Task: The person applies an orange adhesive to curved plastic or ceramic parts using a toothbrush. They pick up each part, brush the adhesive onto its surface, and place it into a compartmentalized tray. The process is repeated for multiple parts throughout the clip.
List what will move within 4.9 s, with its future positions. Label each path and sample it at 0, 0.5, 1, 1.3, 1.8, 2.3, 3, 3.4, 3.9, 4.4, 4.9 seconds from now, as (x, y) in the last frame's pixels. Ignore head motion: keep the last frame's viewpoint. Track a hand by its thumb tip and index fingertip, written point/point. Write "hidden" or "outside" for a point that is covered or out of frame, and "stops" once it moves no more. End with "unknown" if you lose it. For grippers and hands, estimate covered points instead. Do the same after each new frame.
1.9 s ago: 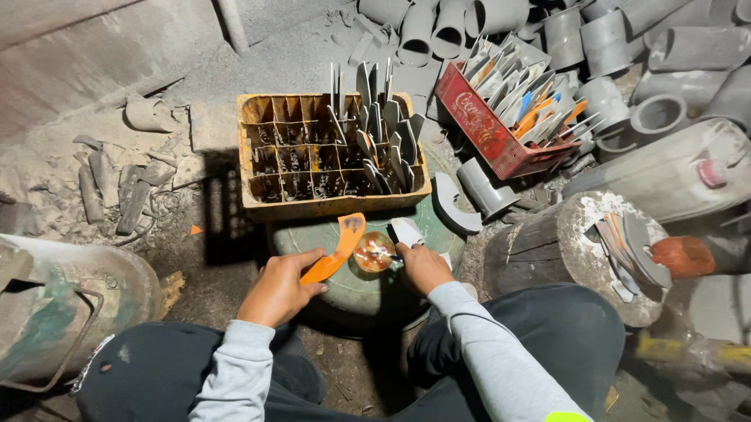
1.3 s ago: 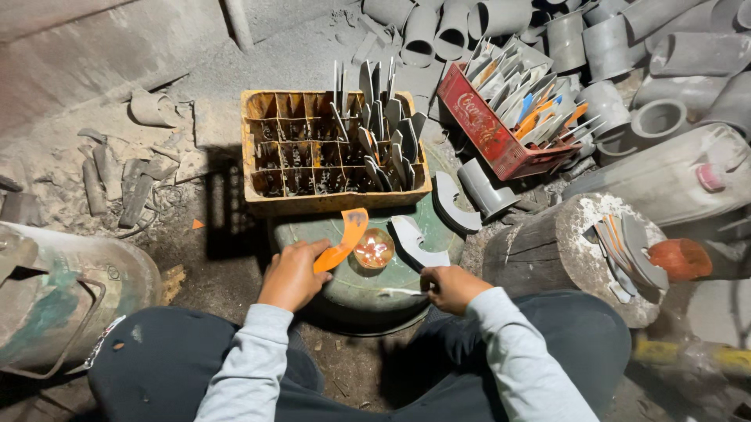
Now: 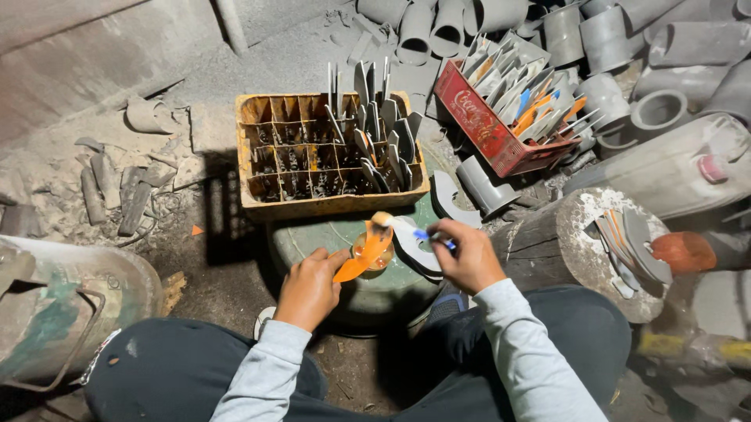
blue and white toothbrush: (417, 233) (407, 238) (421, 236) (410, 253) (407, 242) (387, 271) (442, 209) (442, 195) (441, 185) (495, 157) (495, 165)
orange curved flat piece: (365, 257) (367, 258) (368, 256) (365, 255) (365, 257) (360, 251) (335, 124) stops
light gray curved flat piece: (410, 246) (410, 246) (410, 246) (410, 246) (410, 246) (410, 246) (410, 246) (410, 246) (410, 246) (410, 246) (432, 256)
left hand: (334, 283)/(346, 253) (335, 282)/(347, 253) (335, 281)/(348, 254) (338, 283)/(346, 252) (340, 284)/(348, 253) (340, 281)/(343, 251) (298, 116)/(307, 115) (335, 103)/(335, 95) (344, 104)/(345, 98) (399, 235)/(406, 222) (412, 247)/(416, 244)
right hand: (434, 246)/(430, 234) (427, 247)/(422, 236) (437, 245)/(435, 235) (435, 257)/(429, 242) (429, 259)/(421, 244) (418, 273)/(409, 260) (460, 221)/(458, 211) (464, 206)/(462, 198) (460, 198)/(460, 188) (507, 177)/(506, 170) (508, 186)/(506, 178)

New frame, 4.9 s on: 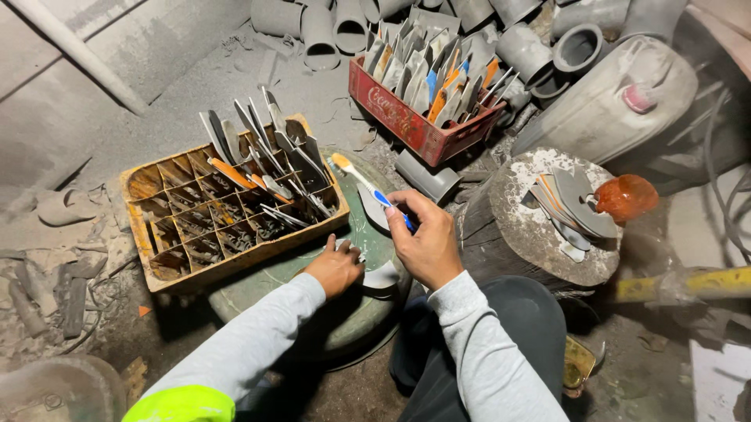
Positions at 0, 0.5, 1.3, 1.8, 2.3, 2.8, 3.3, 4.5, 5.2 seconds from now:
blue and white toothbrush: (373, 190) (334, 217) (324, 255) (333, 290) (342, 308) (305, 304) (323, 288) (340, 268) (329, 281)
light gray curved flat piece: (374, 274) (316, 282) (240, 315) (225, 316) (238, 308) (245, 303) (261, 315) (282, 329) (283, 335)
left hand: (351, 272)/(357, 266) (311, 320)/(301, 288) (206, 314)/(231, 314) (196, 316)/(221, 313) (206, 307)/(229, 309) (208, 303)/(230, 303) (221, 311)/(243, 316) (243, 325)/(267, 329) (245, 327)/(267, 333)
right hand: (391, 209)/(390, 199) (335, 241)/(337, 244) (343, 274)/(345, 262) (347, 297)/(346, 286) (366, 320)/(367, 306) (331, 310)/(327, 302) (346, 293)/(337, 285) (361, 279)/(352, 271) (357, 287)/(346, 277)

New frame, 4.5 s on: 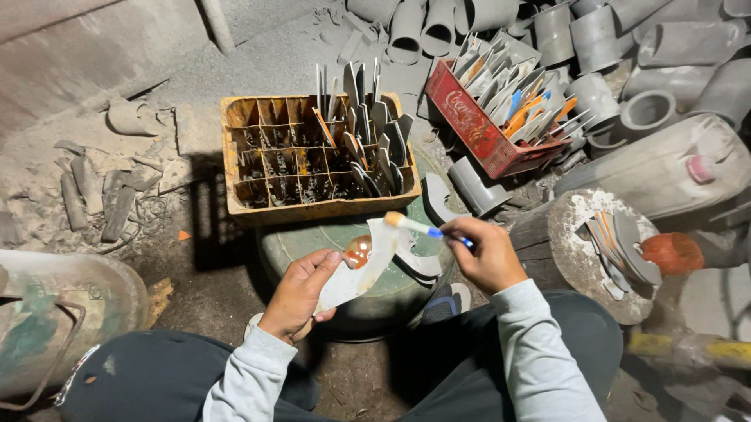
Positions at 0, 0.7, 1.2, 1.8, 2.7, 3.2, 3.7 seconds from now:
blue and white toothbrush: (427, 230) (416, 238) (402, 264) (386, 238) (445, 246) (389, 258) (399, 243)
light gray curved flat piece: (368, 268) (367, 274) (350, 257) (346, 229) (372, 281) (323, 226) (323, 244)
left hand: (334, 255)/(352, 265) (334, 258)/(350, 270) (313, 244)/(331, 254) (324, 242)/(338, 231) (339, 268)/(372, 275) (318, 258)/(313, 250) (310, 247)/(319, 240)
right hand: (445, 245)/(439, 235) (442, 249)/(434, 238) (428, 265)/(422, 257) (377, 267)/(373, 274) (446, 279)/(445, 284) (403, 268)/(397, 250) (421, 250)/(418, 255)

